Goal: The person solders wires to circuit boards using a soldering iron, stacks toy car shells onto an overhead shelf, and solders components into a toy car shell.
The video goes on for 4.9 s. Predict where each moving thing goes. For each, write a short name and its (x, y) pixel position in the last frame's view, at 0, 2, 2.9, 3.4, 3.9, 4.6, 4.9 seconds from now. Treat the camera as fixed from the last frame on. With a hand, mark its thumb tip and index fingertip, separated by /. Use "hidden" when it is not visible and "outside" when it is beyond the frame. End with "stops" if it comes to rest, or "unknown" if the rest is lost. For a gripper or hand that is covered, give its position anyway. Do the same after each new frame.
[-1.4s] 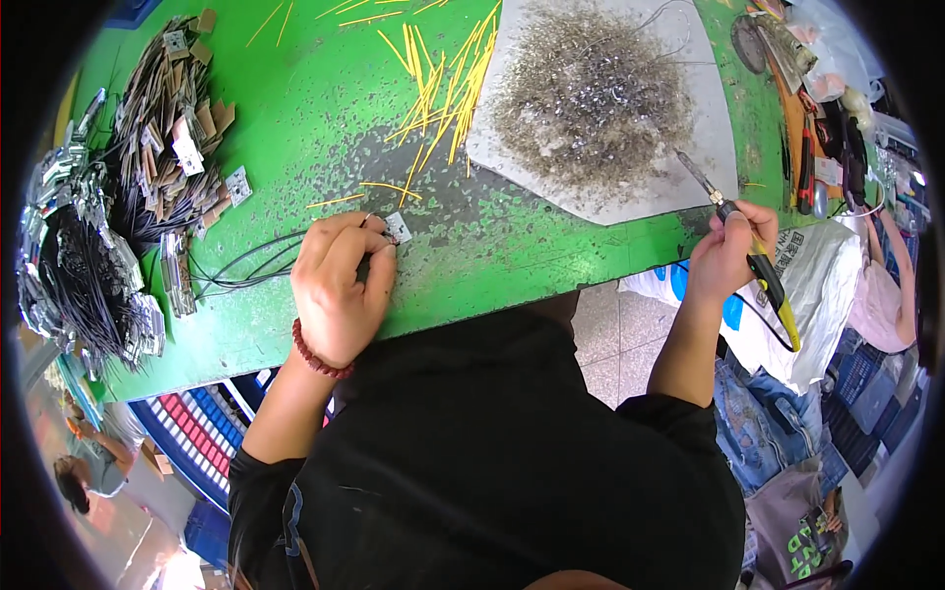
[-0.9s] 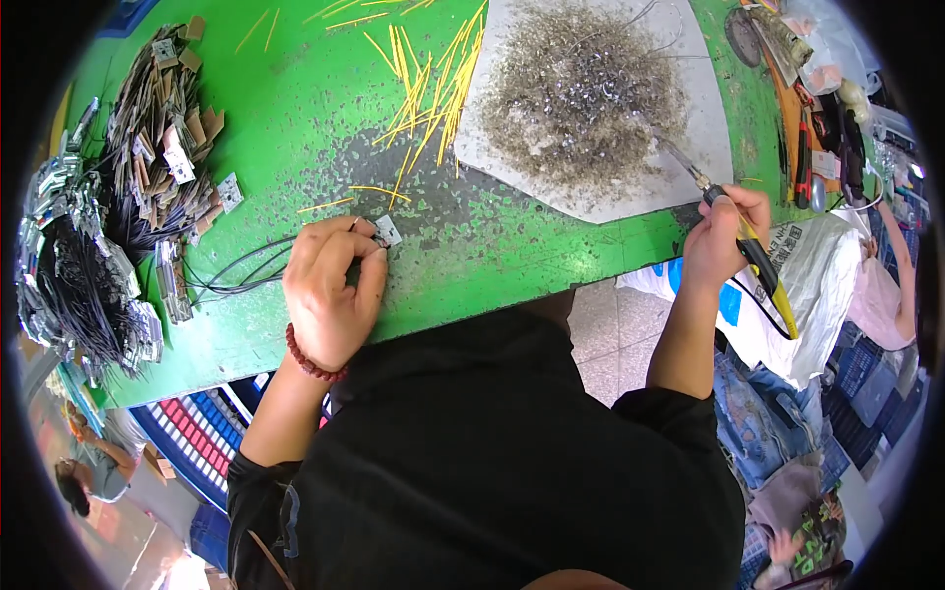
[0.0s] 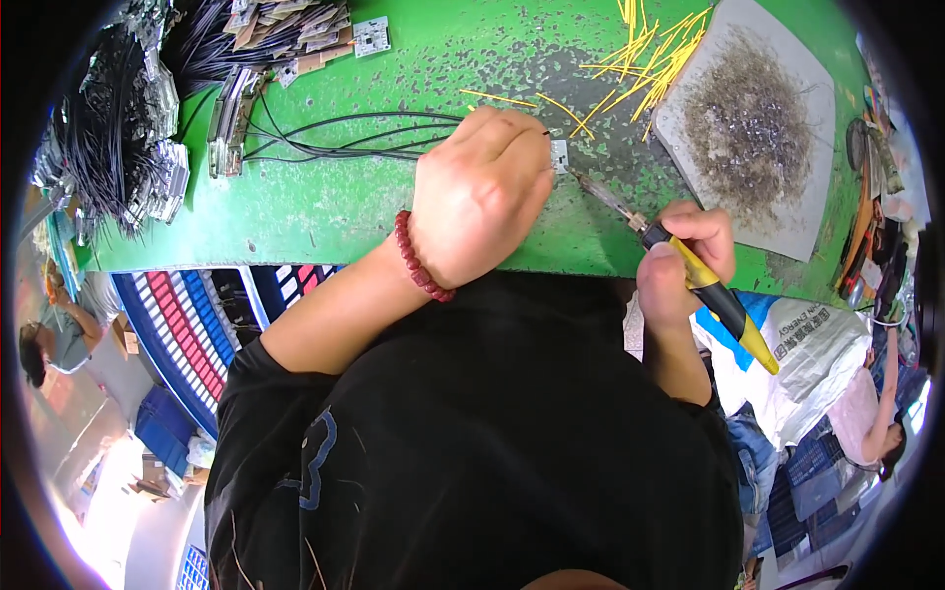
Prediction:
yellow and black soldering iron: (688, 268) (689, 264) (687, 260) (687, 262) (689, 264) (631, 157) (640, 179)
right hand: (652, 248)/(672, 225) (656, 242)/(675, 220) (656, 232)/(673, 217) (659, 240)/(677, 219) (656, 237)/(674, 222) (588, 110)/(591, 65) (598, 146)/(594, 101)

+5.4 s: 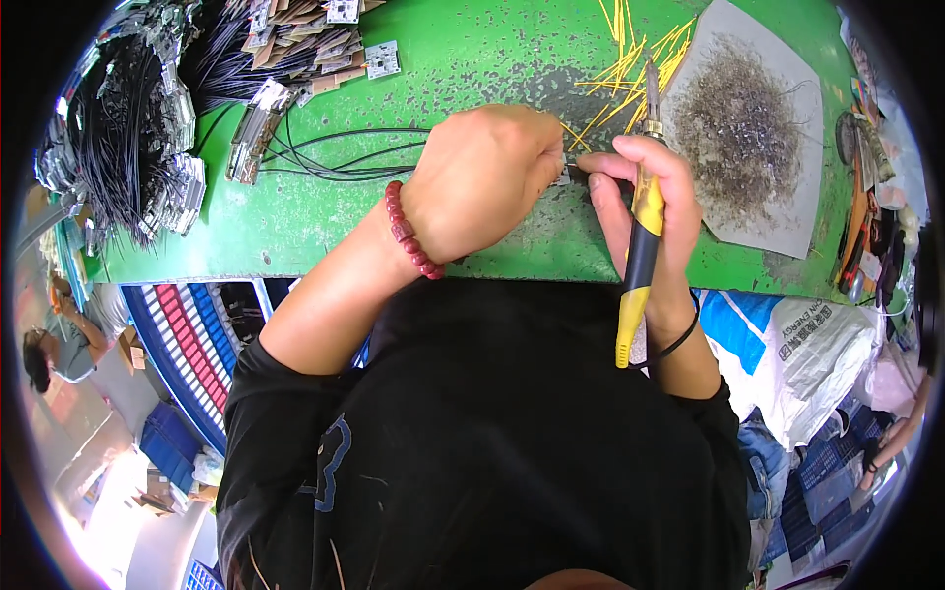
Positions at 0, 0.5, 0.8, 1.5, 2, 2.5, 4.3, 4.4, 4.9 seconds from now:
yellow and black soldering iron: (647, 218) (623, 197) (657, 221) (806, 305) (805, 290) (805, 285) (686, 258) stops
small circuit board with black wires: (563, 171) (564, 165) (560, 168) (543, 169) (543, 166) (544, 170) hidden hidden (562, 167)
left hand: (552, 160)/(543, 154) (547, 170)/(541, 162) (540, 169)/(533, 164) (519, 174)/(515, 171) stops
right hand: (595, 175)/(616, 141) (578, 174)/(586, 137) (613, 166)/(620, 134) (800, 270)/(805, 269) (794, 251)/(799, 252) (796, 248)/(801, 249) (646, 237)/(668, 222) (652, 232)/(672, 219) (654, 241)/(672, 225)

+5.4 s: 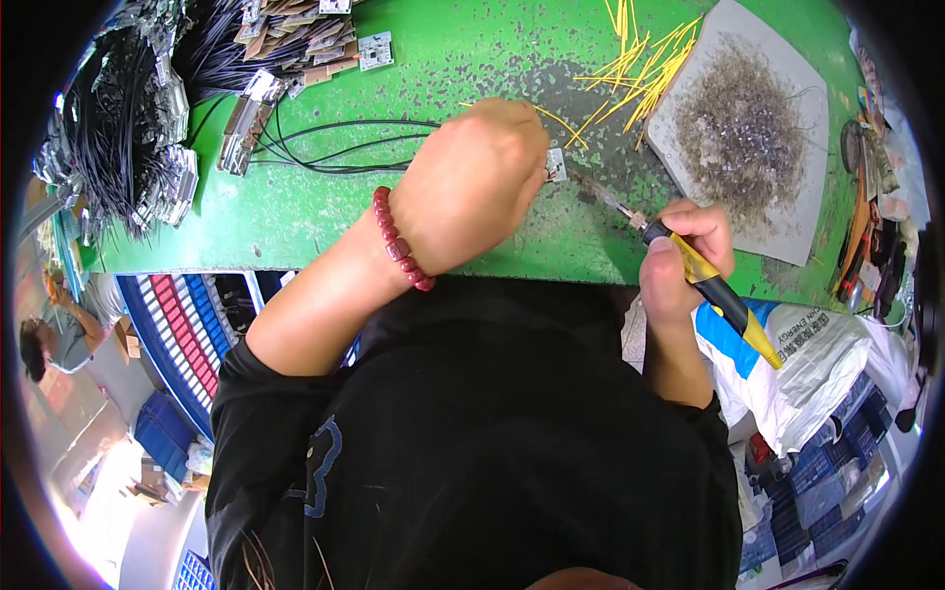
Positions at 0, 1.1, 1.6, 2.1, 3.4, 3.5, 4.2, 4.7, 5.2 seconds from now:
yellow and black soldering iron: (687, 264) (684, 253) (685, 245) (653, 239) (860, 310) (869, 261) (845, 221) stops
left hand: (532, 166)/(524, 164) (539, 163)/(524, 161) (538, 158)/(522, 159) (540, 186)/(528, 178) unknown
right hand: (652, 239)/(673, 224) (639, 225)/(657, 212) (658, 219)/(684, 197) (635, 197)/(641, 176) (894, 299)/(891, 303) (899, 246)/(895, 252) (853, 199)/(851, 220) unknown

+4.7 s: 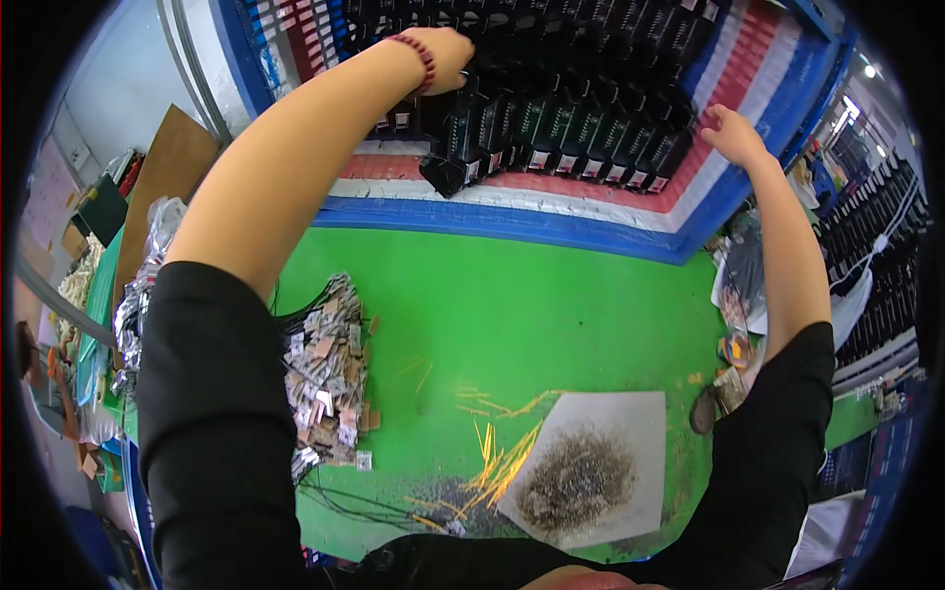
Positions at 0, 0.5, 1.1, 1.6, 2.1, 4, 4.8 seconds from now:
row of black toy car shells with white markings: (564, 133) (554, 136) (563, 128) (548, 189) (531, 221) (511, 215) (511, 215)
blue crate with striped lining: (532, 96) (532, 96) (532, 96) (532, 96) (532, 96) (503, 107) (491, 162)
left hand: (457, 78)/(452, 64) (510, 62)/(491, 47) (484, 99)/(484, 70) (441, 297)/(463, 283) (393, 257)/(356, 212) (241, 98)/(252, 107) (265, 193)/(261, 191)
right hand: (707, 132)/(711, 112) (662, 90)/(677, 77) (675, 139)/(690, 113) (645, 279)/(681, 269) (653, 277)/(682, 266) (744, 155)/(746, 157) (718, 236)/(732, 239)

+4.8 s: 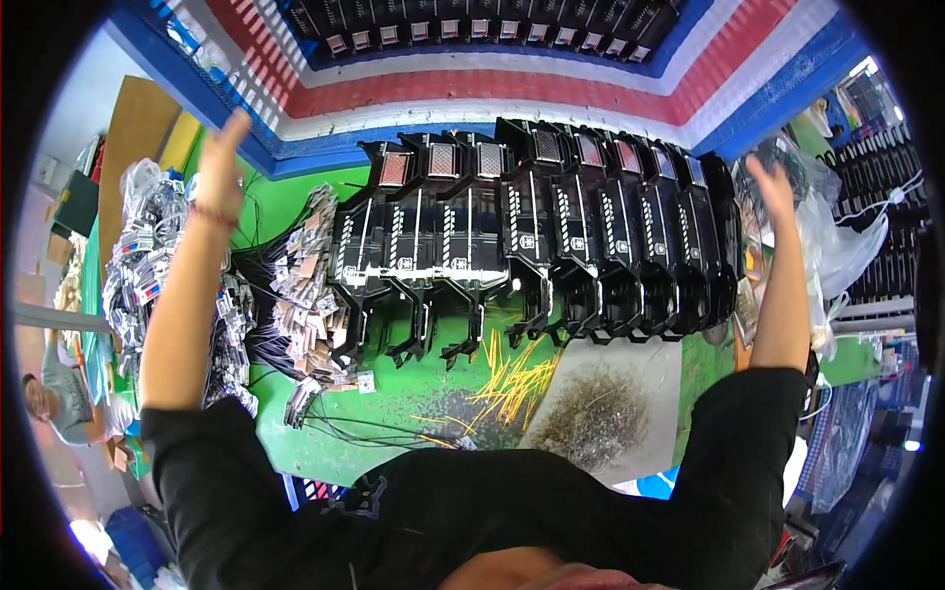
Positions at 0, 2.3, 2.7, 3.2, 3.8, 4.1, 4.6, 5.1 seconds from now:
row of black toy car shells with red lights: hidden outside outside outside outside (546, 56) (526, 84) (478, 158)
blue crate with striped lining: (495, 52) outside (509, 177) stops
left hand: (237, 122)/(237, 120) (177, 100)/(180, 102) unknown
right hand: (753, 154)/(767, 160) (811, 151)/(806, 144) unknown

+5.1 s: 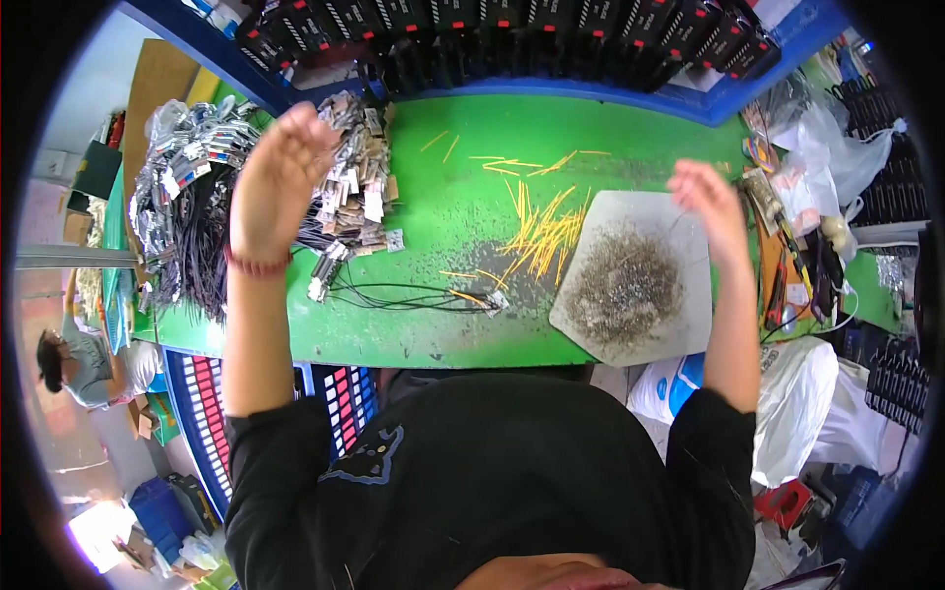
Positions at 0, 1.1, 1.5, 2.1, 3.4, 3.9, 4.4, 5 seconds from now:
bunch of short yellow wires: (542, 233) (540, 252) (529, 251) (522, 244) (513, 255) stops
left hand: (272, 131)/(309, 115) (445, 321)/(447, 317) (438, 320)/(444, 305) (499, 272)/(493, 219) (436, 329)/(432, 302) (381, 325)/(358, 303) (365, 332)/(343, 304) outside
right hand: (685, 183)/(677, 167) (496, 184)/(501, 148) (442, 175)/(441, 145) (542, 227)/(558, 189) (522, 82)/(514, 65) (307, 152)/(295, 134) (744, 220)/(747, 202) (578, 197)/(547, 161)

